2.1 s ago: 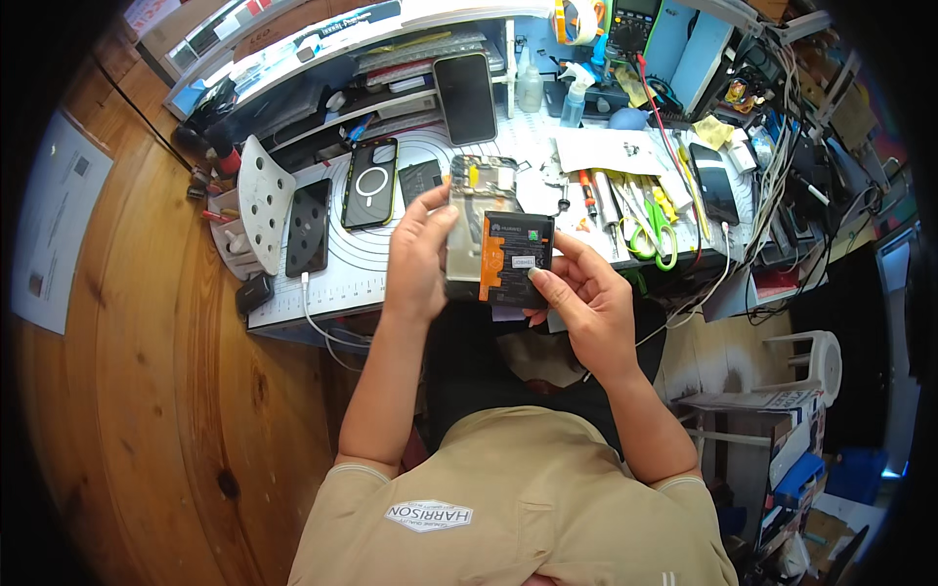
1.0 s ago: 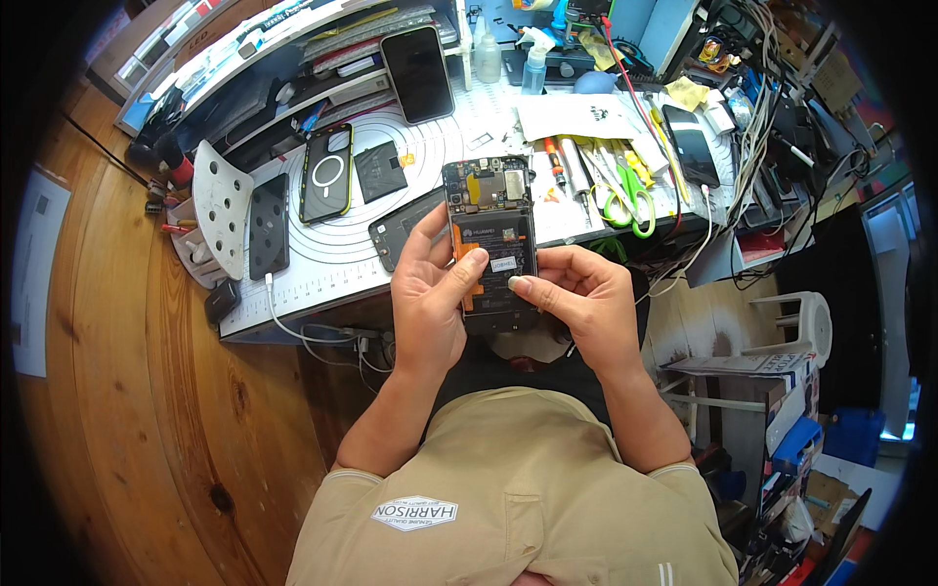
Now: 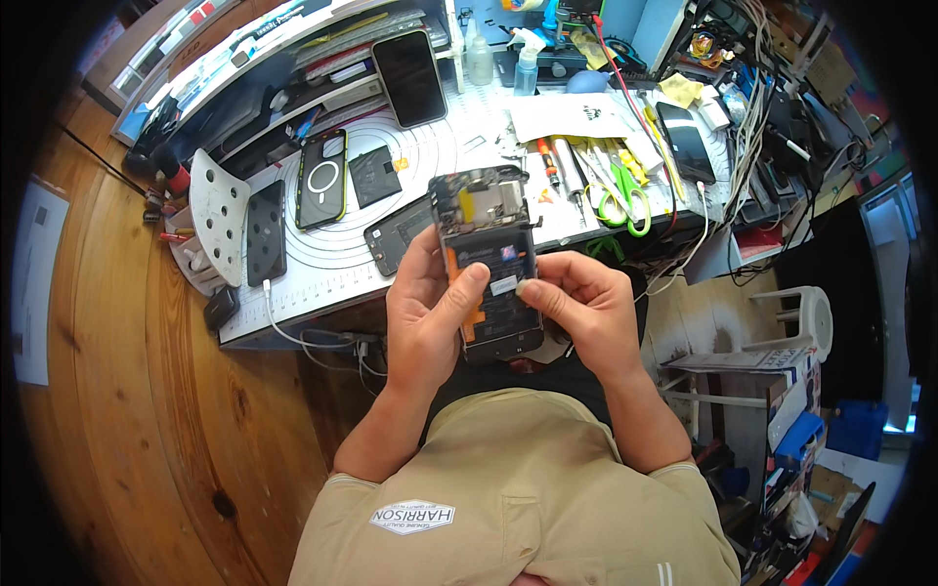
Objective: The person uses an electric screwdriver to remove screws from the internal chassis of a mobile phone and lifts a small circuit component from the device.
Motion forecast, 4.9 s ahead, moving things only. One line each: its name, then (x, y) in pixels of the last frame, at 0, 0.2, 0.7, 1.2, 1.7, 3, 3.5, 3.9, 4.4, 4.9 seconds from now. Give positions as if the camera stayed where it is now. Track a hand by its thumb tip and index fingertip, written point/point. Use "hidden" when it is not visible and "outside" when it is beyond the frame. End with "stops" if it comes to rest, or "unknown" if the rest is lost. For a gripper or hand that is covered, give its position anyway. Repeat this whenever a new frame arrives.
opened phone chassis: (488, 267) (482, 271) (492, 288) (498, 295) (497, 297) (489, 308) (481, 310) (483, 321) (479, 321) (472, 319)
black battery with orange pull tab and white label: (491, 286) (485, 290) (492, 314) (495, 323) (493, 326) (491, 333) (486, 338) (489, 346) stops
left hand: (476, 267)/(457, 217) (474, 265)/(460, 221) (491, 273)/(484, 235) (500, 276)/(497, 242) (498, 276)/(493, 250) (496, 279)/(489, 254) (484, 289)/(474, 259) (491, 304)/(475, 265) (480, 304)/(476, 263) (478, 298)/(463, 266)
right hand: (523, 292)/(517, 270) (529, 276)/(536, 247) (525, 285)/(524, 263) (534, 293)/(532, 276) (537, 289)/(539, 276) (530, 300)/(530, 287) (522, 315)/(525, 295) (526, 319)/(529, 307) (523, 320)/(528, 309) (515, 317)/(530, 283)

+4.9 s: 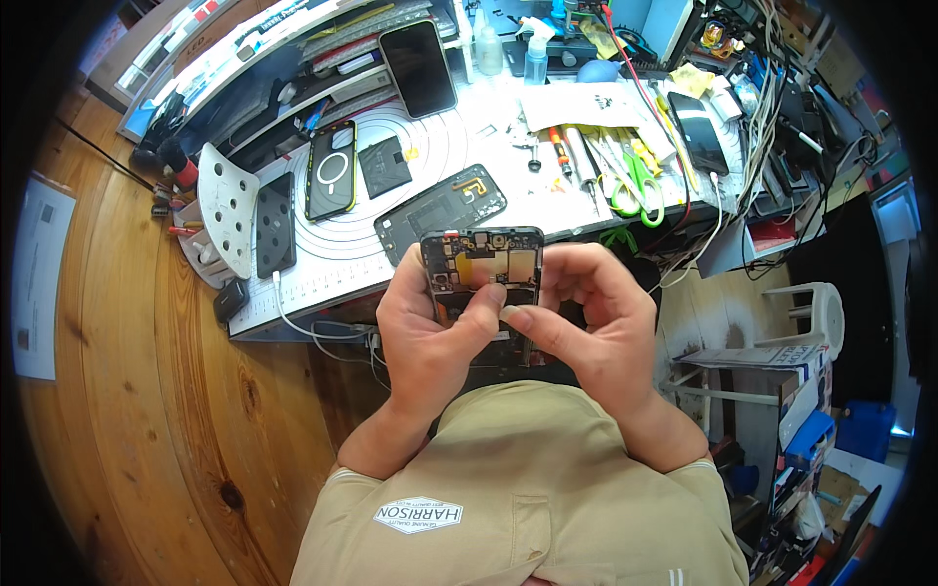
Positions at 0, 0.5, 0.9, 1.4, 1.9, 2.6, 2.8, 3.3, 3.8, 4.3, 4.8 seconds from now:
opened phone chassis: (482, 308) (509, 298) (459, 330) (452, 330) (455, 336) (453, 339) (453, 343) (456, 357) (450, 360) (463, 387) (460, 400)
black battery with orange pull tab and white label: (494, 337) (510, 324) (463, 347) (457, 348) (458, 355) (457, 359) (458, 362) (464, 378) (467, 383) hidden hidden
left hand: (489, 287)/(474, 254) (513, 280)/(502, 249) (462, 304)/(457, 281) (450, 309)/(447, 281) (455, 314)/(450, 283) (455, 315)/(449, 288) (457, 320)/(451, 290) (465, 351)/(446, 319) (463, 362)/(435, 334) (480, 387)/(451, 364) (473, 401)/(445, 374)
right hand: (526, 305)/(541, 271) (542, 284)/(553, 281) (491, 334)/(492, 320) (480, 331)/(481, 299) (487, 328)/(476, 314) (485, 335)/(472, 318) (490, 337)/(476, 321) (506, 353)/(489, 343) (503, 362)/(490, 353) (503, 381)/(497, 386) (500, 391)/(500, 398)

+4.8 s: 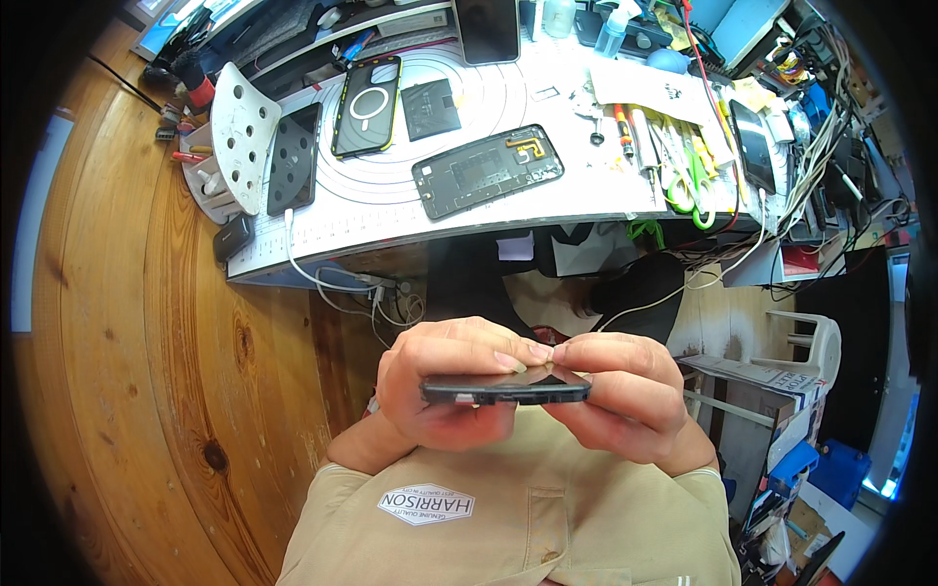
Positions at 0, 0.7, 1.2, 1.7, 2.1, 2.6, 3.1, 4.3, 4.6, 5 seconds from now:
opened phone chassis: (506, 384) (507, 384) (509, 321) (508, 296) (520, 304) (358, 270) (420, 133) (347, 64) (307, 100) (299, 189)
black battery with orange pull tab and white label: hidden hidden (524, 349) (520, 335) (516, 326) (461, 231) (408, 146) hidden hidden (291, 206)
black phone back cover with orange flex cable: (488, 171) (488, 171) (488, 171) (488, 171) (488, 171) (488, 172) (548, 210) (509, 205) stops
plain black battery: (431, 108) (431, 108) (431, 108) (431, 108) (431, 108) (431, 108) (431, 108) (431, 108) (426, 110) (385, 66)
left hand: (519, 386)/(500, 355) (525, 395)/(501, 355) (514, 319)/(491, 302) (519, 303)/(507, 273) (494, 298)/(500, 282) (313, 243)/(355, 223) (439, 177)/(423, 99) (355, 71)/(350, 37) (317, 124)/(298, 77) (319, 225)/(285, 158)
right hand: (544, 377)/(551, 387) (544, 375)/(554, 380) (548, 330)/(552, 325) (542, 316)/(547, 304) (552, 299)/(563, 304) (544, 188)/(544, 175) (610, 236)/(616, 233) (535, 202)/(543, 184) (447, 132)/(442, 116) (420, 80)/(407, 61)

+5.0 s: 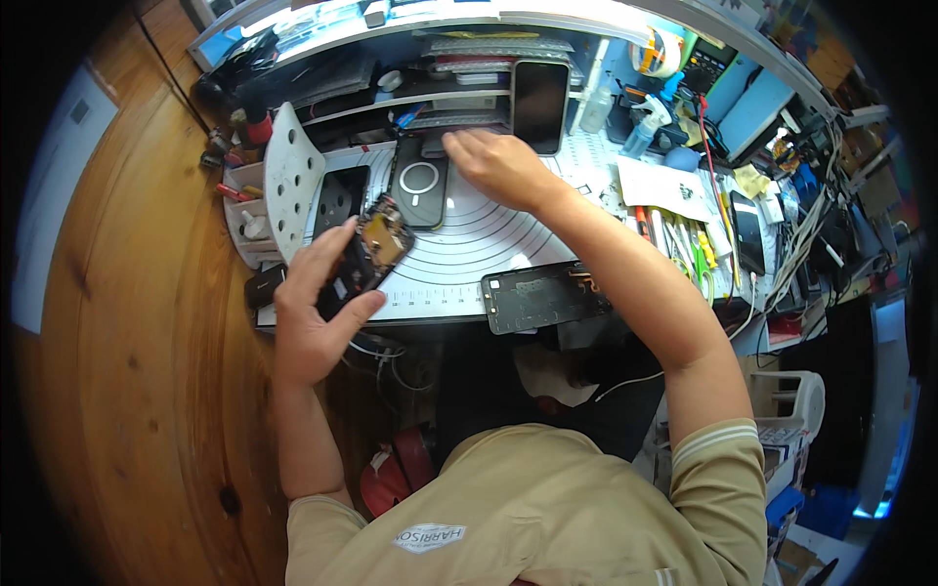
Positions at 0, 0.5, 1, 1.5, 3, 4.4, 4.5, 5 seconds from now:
opened phone chassis: (361, 259) (513, 214) (523, 223) stops
black battery with orange pull tab and white label: (352, 274) (518, 219) (529, 226) (526, 224) (531, 218) stops
black phone back cover with orange flex cable: (545, 296) (545, 296) (543, 293) (527, 282) stops
left hand: (376, 297)/(349, 225) (527, 244)/(528, 184) (533, 250)/(540, 199) (524, 236)/(544, 195) (543, 233)/(562, 202) (546, 229)/(553, 191) (546, 230)/(552, 192) (552, 224)/(556, 187)
right hand: (466, 162)/(456, 141) (611, 270)/(613, 260) (584, 328)/(581, 318) (564, 317)/(566, 309) (571, 247)/(568, 231) (578, 243)/(566, 229) (585, 248)/(564, 231) (590, 263)/(563, 238)

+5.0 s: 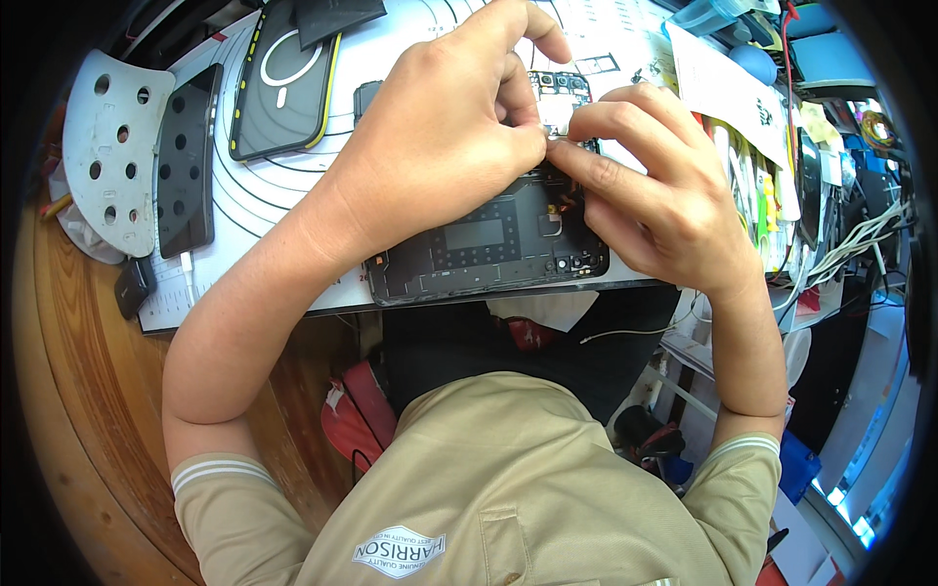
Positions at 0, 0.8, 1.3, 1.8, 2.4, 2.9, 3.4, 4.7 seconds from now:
black battery with orange pull tab and white label: (502, 105) (502, 105) (502, 105) (502, 105) (502, 105) (489, 116) (482, 141) hidden
left hand: (546, 126)/(562, 54) (553, 125)/(570, 58) (539, 124)/(555, 64) (511, 128)/(524, 48) (507, 132)/(518, 48) (485, 150)/(496, 51) (486, 137)/(500, 87) (492, 130)/(499, 111)
right hand: (608, 199)/(566, 153) (613, 209)/(571, 153) (609, 206)/(579, 163) (604, 190)/(587, 169) (591, 197)/(579, 170) (621, 116)/(606, 66) (557, 154)/(559, 104) (575, 144)/(565, 120)

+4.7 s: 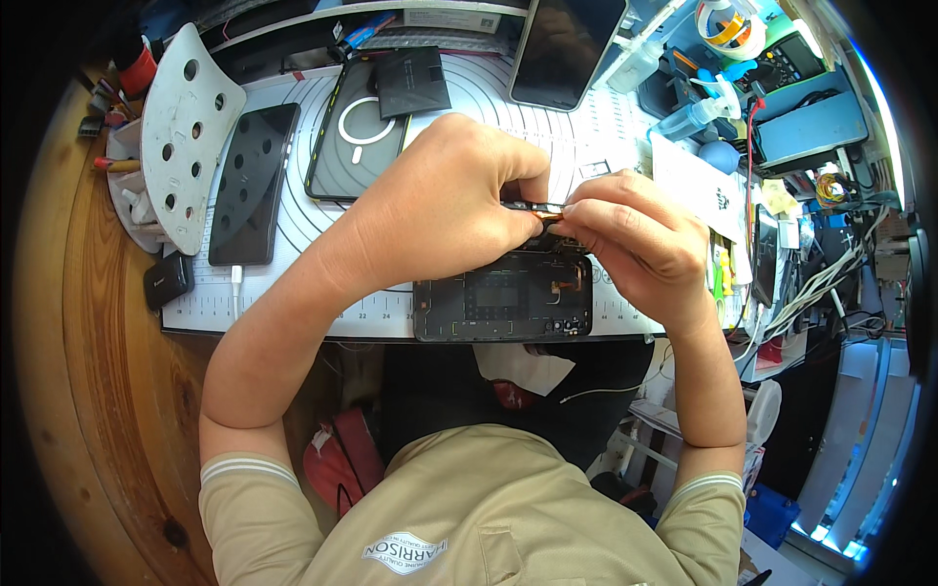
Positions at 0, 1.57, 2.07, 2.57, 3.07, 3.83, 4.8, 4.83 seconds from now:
opened phone chassis: (520, 223) (533, 247) (559, 263) (546, 258) (534, 254) (534, 255) (546, 279) (546, 281)
left hand: (523, 217)/(529, 204) (506, 262)/(589, 162) (506, 296)/(581, 176) (502, 291)/(567, 183) (504, 288)/(567, 184) (504, 290)/(566, 190) (493, 325)/(562, 197) (492, 326)/(563, 199)
right hand: (577, 231)/(574, 215) (579, 294)/(579, 265) (577, 300)/(577, 293) (583, 311)/(578, 304) (585, 314)/(579, 306) (586, 317)/(577, 307) (584, 333)/(573, 318) (584, 332)/(573, 319)

